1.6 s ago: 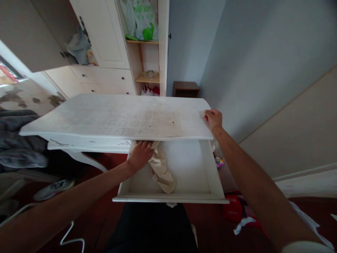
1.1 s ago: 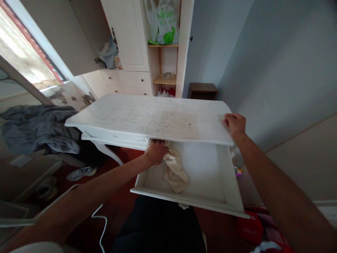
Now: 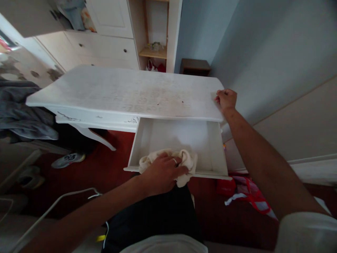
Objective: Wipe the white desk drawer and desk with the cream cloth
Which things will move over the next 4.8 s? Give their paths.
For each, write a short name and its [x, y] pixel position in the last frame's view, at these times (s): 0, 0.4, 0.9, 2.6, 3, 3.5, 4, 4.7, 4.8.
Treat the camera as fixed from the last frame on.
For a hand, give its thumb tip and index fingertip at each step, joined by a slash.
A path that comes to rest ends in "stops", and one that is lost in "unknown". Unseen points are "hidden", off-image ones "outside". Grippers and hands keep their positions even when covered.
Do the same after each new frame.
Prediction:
cream cloth: [171, 159] [202, 161] [181, 136] [182, 128] [209, 132] [203, 139] [204, 161] [163, 143] [160, 140]
left hand: [174, 178]/[186, 173] [225, 184]/[228, 176] [175, 131]/[180, 130] [172, 117]/[166, 113] [199, 122]/[193, 117] [202, 130]/[203, 121] [195, 163]/[206, 161] [153, 139]/[161, 133] [151, 135]/[158, 127]

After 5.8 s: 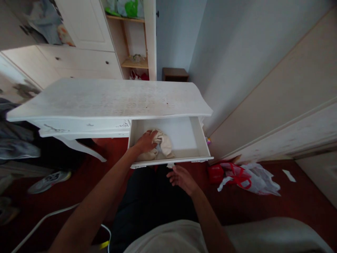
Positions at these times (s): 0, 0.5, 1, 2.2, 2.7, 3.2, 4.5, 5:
cream cloth: [160, 142] [159, 148] [151, 154] [146, 130] [82, 120] hidden [169, 131] [195, 132]
white desk drawer: [168, 141] [169, 143] [168, 141] [171, 134] [166, 129] [164, 125] [166, 123] [166, 123]
left hand: [156, 144]/[158, 133] [151, 151]/[156, 140] [165, 166]/[178, 158] [142, 140]/[155, 131] [87, 124]/[65, 115] unknown
right hand: [173, 168]/[170, 171] [171, 164]/[168, 168] [172, 165]/[169, 168] [174, 146]/[170, 151] [169, 136]/[165, 141] [167, 123]/[164, 129] [207, 122]/[205, 124] [194, 99]/[194, 101]

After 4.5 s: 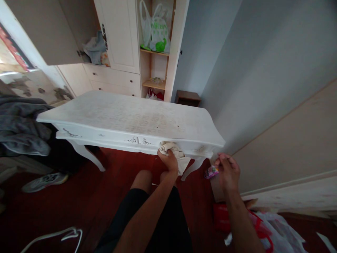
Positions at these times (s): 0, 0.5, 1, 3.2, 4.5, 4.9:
cream cloth: [176, 154] [204, 161] [182, 155] hidden [165, 160] [182, 179]
left hand: [167, 151]/[161, 147] [195, 150]/[189, 147] [174, 144]/[171, 143] unknown
right hand: [220, 155]/[217, 156] [207, 126]/[207, 128] [208, 128]/[207, 129] stops

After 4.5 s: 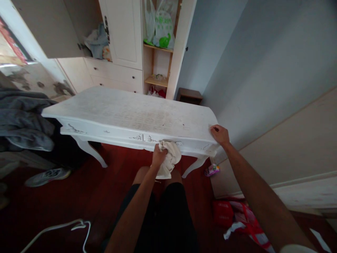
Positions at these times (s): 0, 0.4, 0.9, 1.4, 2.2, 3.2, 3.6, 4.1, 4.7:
cream cloth: [170, 157] [186, 176] [182, 134] [179, 113] [173, 121] [171, 118] stops
left hand: [162, 149]/[160, 146] [185, 168]/[186, 162] [179, 125]/[175, 119] [175, 107]/[174, 101] [186, 122]/[186, 110] [162, 109]/[163, 101] [124, 106]/[125, 107] [127, 111]/[129, 110] [130, 113]/[132, 114]
right hand: [211, 129]/[210, 130] [211, 128]/[209, 129] [210, 128]/[207, 129] [210, 128]/[207, 129] [210, 128]/[208, 130] [211, 129]/[208, 130] [212, 129]/[210, 130] [212, 129]/[210, 130] [200, 143]/[198, 143]

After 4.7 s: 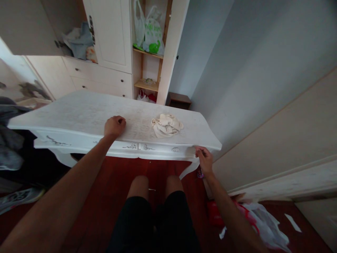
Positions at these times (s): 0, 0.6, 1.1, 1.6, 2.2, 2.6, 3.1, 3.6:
white desk drawer: [175, 150] [175, 150] [175, 152] [176, 159] [176, 168] [177, 176] [177, 178] [175, 180]
right hand: [196, 149]/[194, 148] [178, 146]/[171, 152] [178, 147]/[174, 155] [180, 164]/[175, 172] [181, 186]/[175, 194] [186, 201]/[180, 208] [182, 207]/[177, 212] [188, 222]/[185, 229]

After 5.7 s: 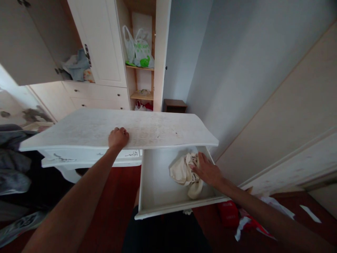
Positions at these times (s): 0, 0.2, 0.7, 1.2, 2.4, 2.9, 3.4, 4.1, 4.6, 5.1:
cream cloth: [187, 173] [186, 175] [195, 168] hidden [155, 177] [153, 199] [193, 190] [196, 157] [198, 164] [203, 179]
right hand: [190, 166]/[195, 154] [180, 173]/[189, 155] [193, 154]/[197, 150] unknown

